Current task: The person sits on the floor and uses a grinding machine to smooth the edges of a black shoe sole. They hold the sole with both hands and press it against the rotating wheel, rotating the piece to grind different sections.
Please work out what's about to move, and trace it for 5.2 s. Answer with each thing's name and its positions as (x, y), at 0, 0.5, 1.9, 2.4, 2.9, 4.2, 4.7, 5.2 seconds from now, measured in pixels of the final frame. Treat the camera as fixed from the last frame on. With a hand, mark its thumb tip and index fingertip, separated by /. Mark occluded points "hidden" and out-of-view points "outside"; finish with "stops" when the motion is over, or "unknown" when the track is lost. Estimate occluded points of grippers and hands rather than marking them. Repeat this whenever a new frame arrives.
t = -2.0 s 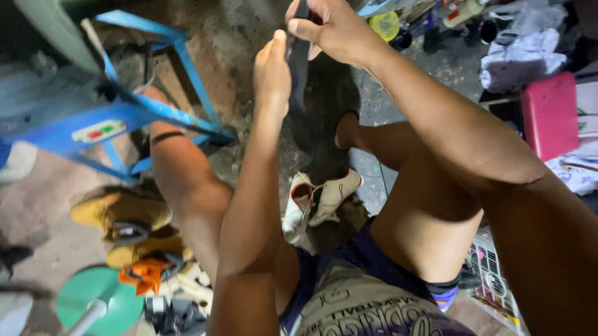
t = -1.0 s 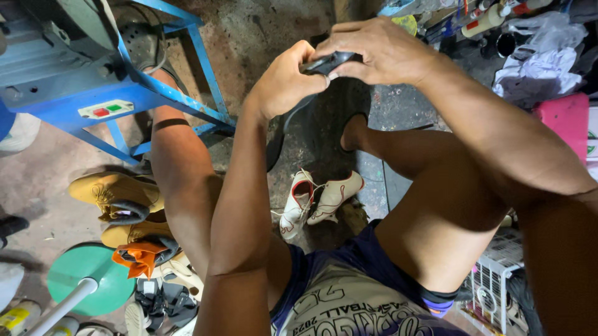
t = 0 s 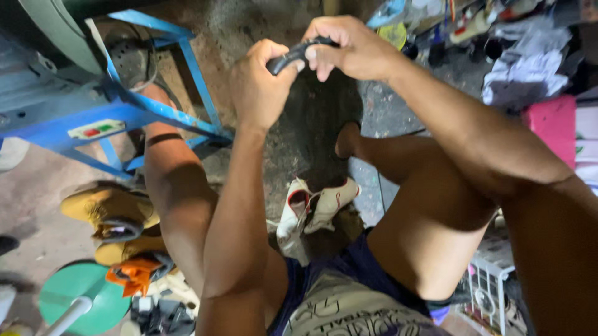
black shoe sole: (292, 56) (279, 48) (301, 24) (294, 25) (297, 26) (292, 22) (290, 24) (307, 47)
left hand: (298, 63)/(284, 57) (290, 46)/(277, 44) (318, 16)/(305, 7) (315, 10)/(300, 9) (320, 7)/(304, 15) (316, 11)/(298, 10) (310, 12)/(297, 8) (326, 48)/(305, 37)
right hand: (307, 53)/(305, 54) (301, 31)/(297, 33) outside/(309, 2) (306, 1)/(305, 8) (301, 1)/(292, 7) outside/(301, 2) (294, 3)/(288, 2) (309, 17)/(304, 15)

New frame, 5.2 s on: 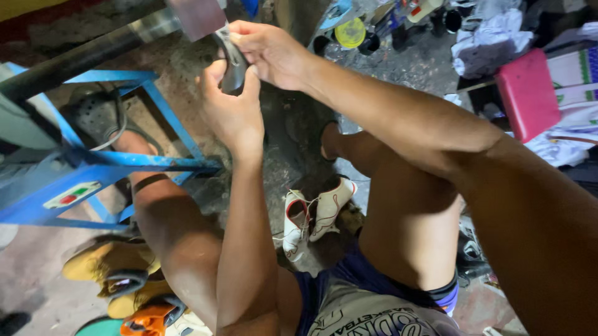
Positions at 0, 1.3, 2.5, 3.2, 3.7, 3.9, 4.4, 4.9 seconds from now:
black shoe sole: (235, 71) (258, 83) (255, 100) (262, 101) (253, 103) (257, 106) (260, 111) (258, 100)
left hand: (253, 69)/(227, 63) (199, 60)/(203, 55) (186, 56)/(175, 55) (187, 51)/(184, 37) (174, 45)/(180, 45) (180, 47)/(183, 37) (182, 55)/(188, 44) (179, 44)/(186, 37)
right hand: (230, 39)/(224, 38) (222, 39)/(215, 42) (213, 69)/(216, 60) (204, 53)/(213, 59) (200, 51)/(201, 63) (201, 52)/(205, 65) (202, 64)/(211, 72) (203, 50)/(205, 59)

